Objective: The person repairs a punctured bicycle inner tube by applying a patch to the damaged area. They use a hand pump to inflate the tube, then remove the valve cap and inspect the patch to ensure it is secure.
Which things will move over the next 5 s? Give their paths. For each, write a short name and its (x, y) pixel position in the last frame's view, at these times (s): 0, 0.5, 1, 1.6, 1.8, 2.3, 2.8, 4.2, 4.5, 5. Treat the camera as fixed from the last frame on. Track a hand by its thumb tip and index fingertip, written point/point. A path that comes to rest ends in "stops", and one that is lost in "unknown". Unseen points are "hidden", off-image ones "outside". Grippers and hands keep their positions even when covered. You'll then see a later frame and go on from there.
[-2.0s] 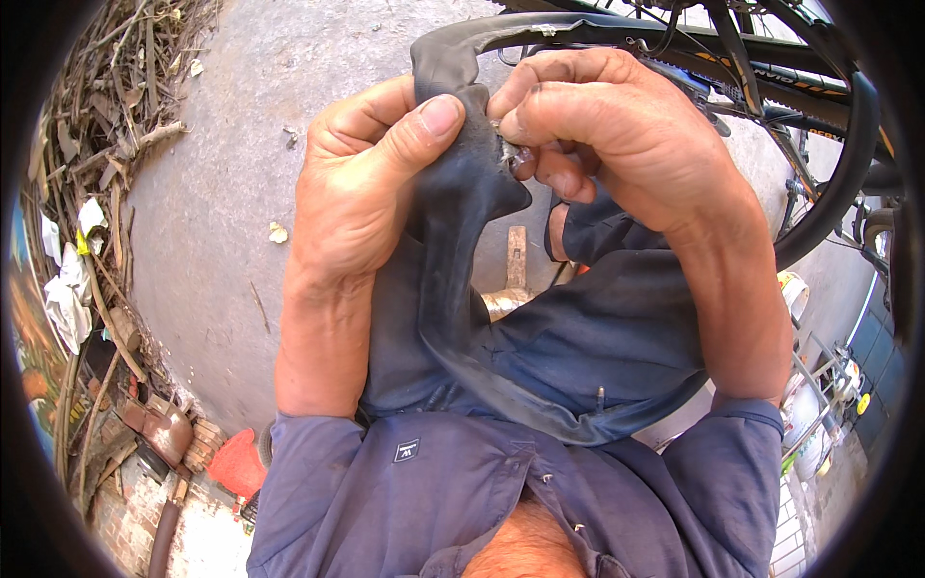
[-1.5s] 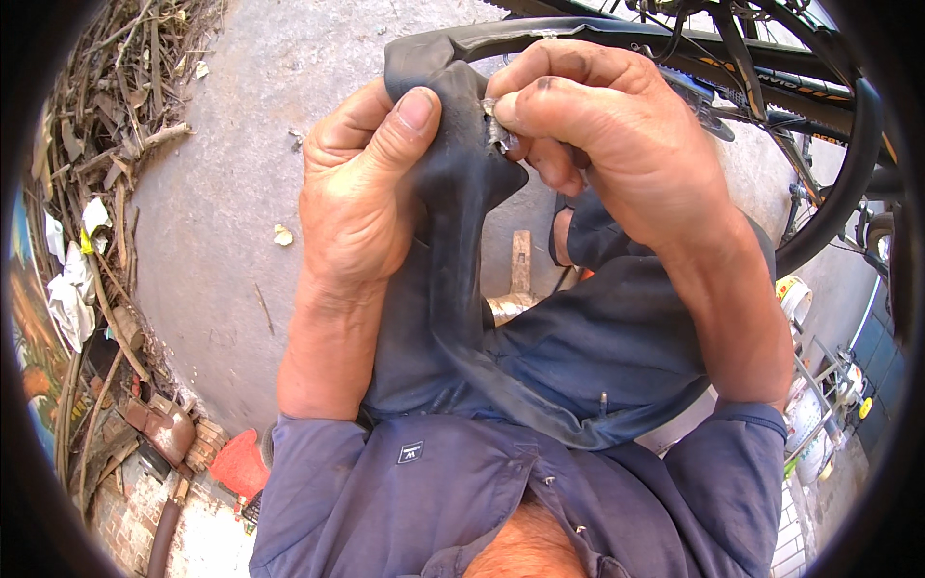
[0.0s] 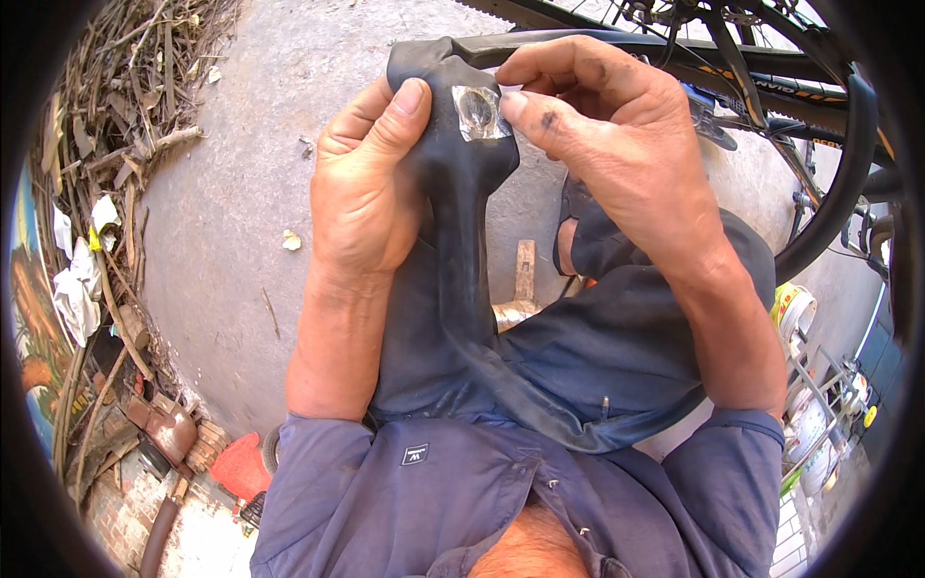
black bicycle inner tube: (462, 171) (449, 169) (440, 174) (447, 190) (449, 197) (454, 203) (451, 207) (447, 215) (458, 218) (450, 218)
round tire patch with clear film: (478, 111) (452, 110) (427, 104) (414, 97) (410, 103) (412, 111) (415, 116) (420, 129) (415, 134) (407, 142)
left hand: (405, 90)/(439, 63) (376, 83)/(413, 69) (355, 95)/(308, 71) (403, 130)/(403, 101) (399, 141)/(406, 113) (401, 153)/(414, 129) (382, 136)/(388, 128) (397, 150)/(393, 136) (402, 141)/(405, 133) (388, 140)/(396, 143)
right hand: (519, 106)/(498, 76) (495, 140)/(473, 109) (459, 141)/(442, 117) (455, 150)/(437, 117) (452, 154)/(433, 120) (455, 161)/(437, 134) (452, 163)/(441, 135) (448, 171)/(433, 153) (457, 174)/(440, 149) (449, 175)/(427, 153)

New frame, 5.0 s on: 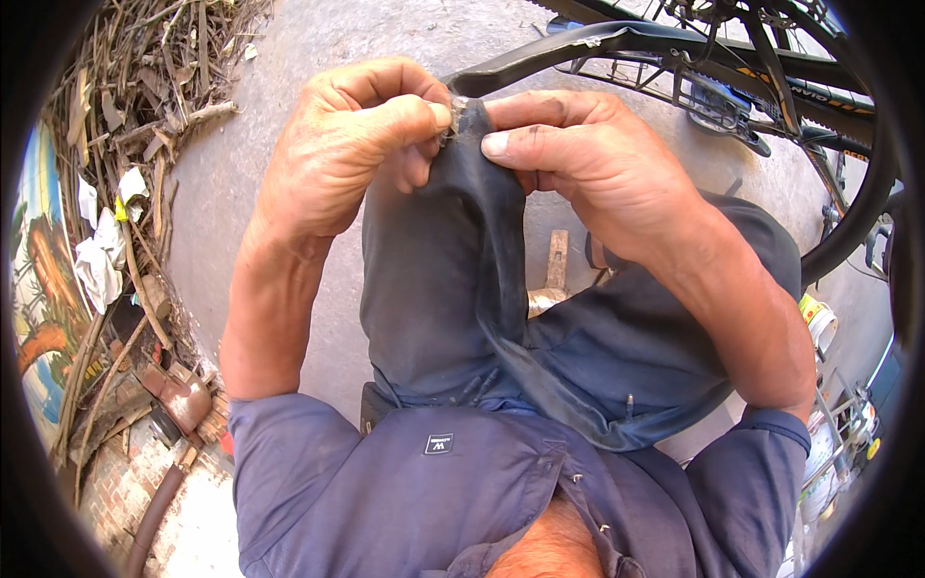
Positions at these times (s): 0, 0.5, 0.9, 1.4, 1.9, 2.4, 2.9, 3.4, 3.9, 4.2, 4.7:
black bicycle inner tube: (494, 191) (484, 190) (486, 194) (492, 196) (483, 192) (489, 193) (487, 196) (488, 208) (488, 204) (488, 193) (482, 189)
round tire patch with clear film: (457, 113) (449, 120) (454, 104) (449, 109) (444, 114) (446, 116) (450, 119) (454, 141) (458, 161) (459, 133) (445, 134)
left hand: (439, 109)/(445, 113) (432, 108)/(441, 115) (476, 107)/(434, 117) (459, 103)/(434, 138) (426, 86)/(435, 136) (457, 104)/(450, 138) (422, 87)/(453, 127) (473, 107)/(446, 156) (461, 118)/(454, 151) (442, 94)/(452, 145) (407, 114)/(434, 126)
right hand: (497, 147)/(475, 127) (491, 149)/(470, 131) (489, 147)/(467, 129) (494, 147)/(477, 129) (486, 140)/(462, 119) (480, 134)/(476, 149) (483, 128)/(461, 131) (474, 150)/(465, 157) (473, 130)/(471, 174) (480, 98)/(465, 131) (474, 108)/(463, 134)

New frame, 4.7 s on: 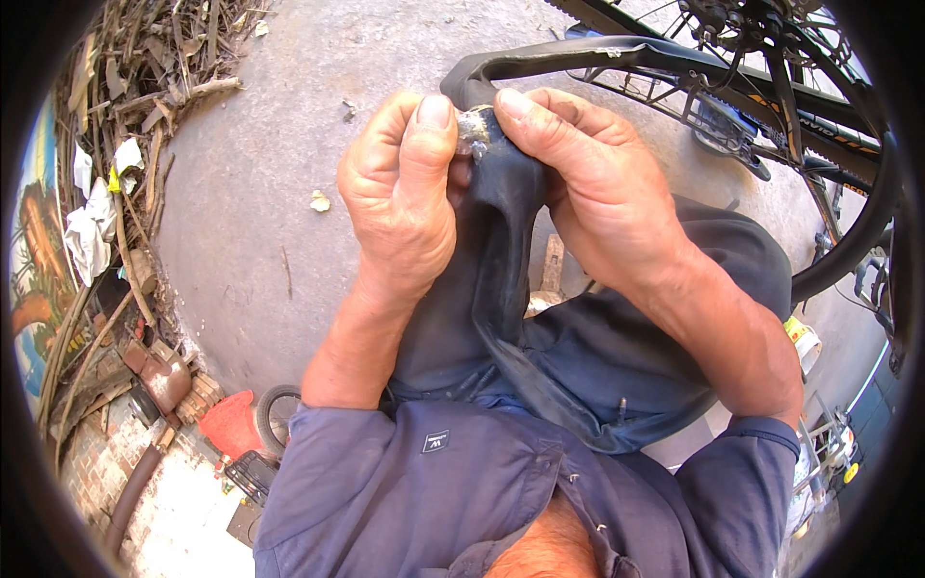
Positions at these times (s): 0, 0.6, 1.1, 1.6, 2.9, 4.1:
black bicycle inner tube: (507, 188) (506, 200) (509, 212) (503, 215) stops
left hand: (440, 103)/(464, 119) (467, 104)/(450, 146) (480, 126)/(447, 145) (466, 114)/(456, 161) (482, 139)/(452, 153) (448, 121)/(438, 142)
right hand: (509, 106)/(493, 131) (513, 139)/(493, 150) (496, 174)/(487, 147) (507, 158)/(480, 151) (507, 168)/(493, 144) (528, 158)/(496, 152)

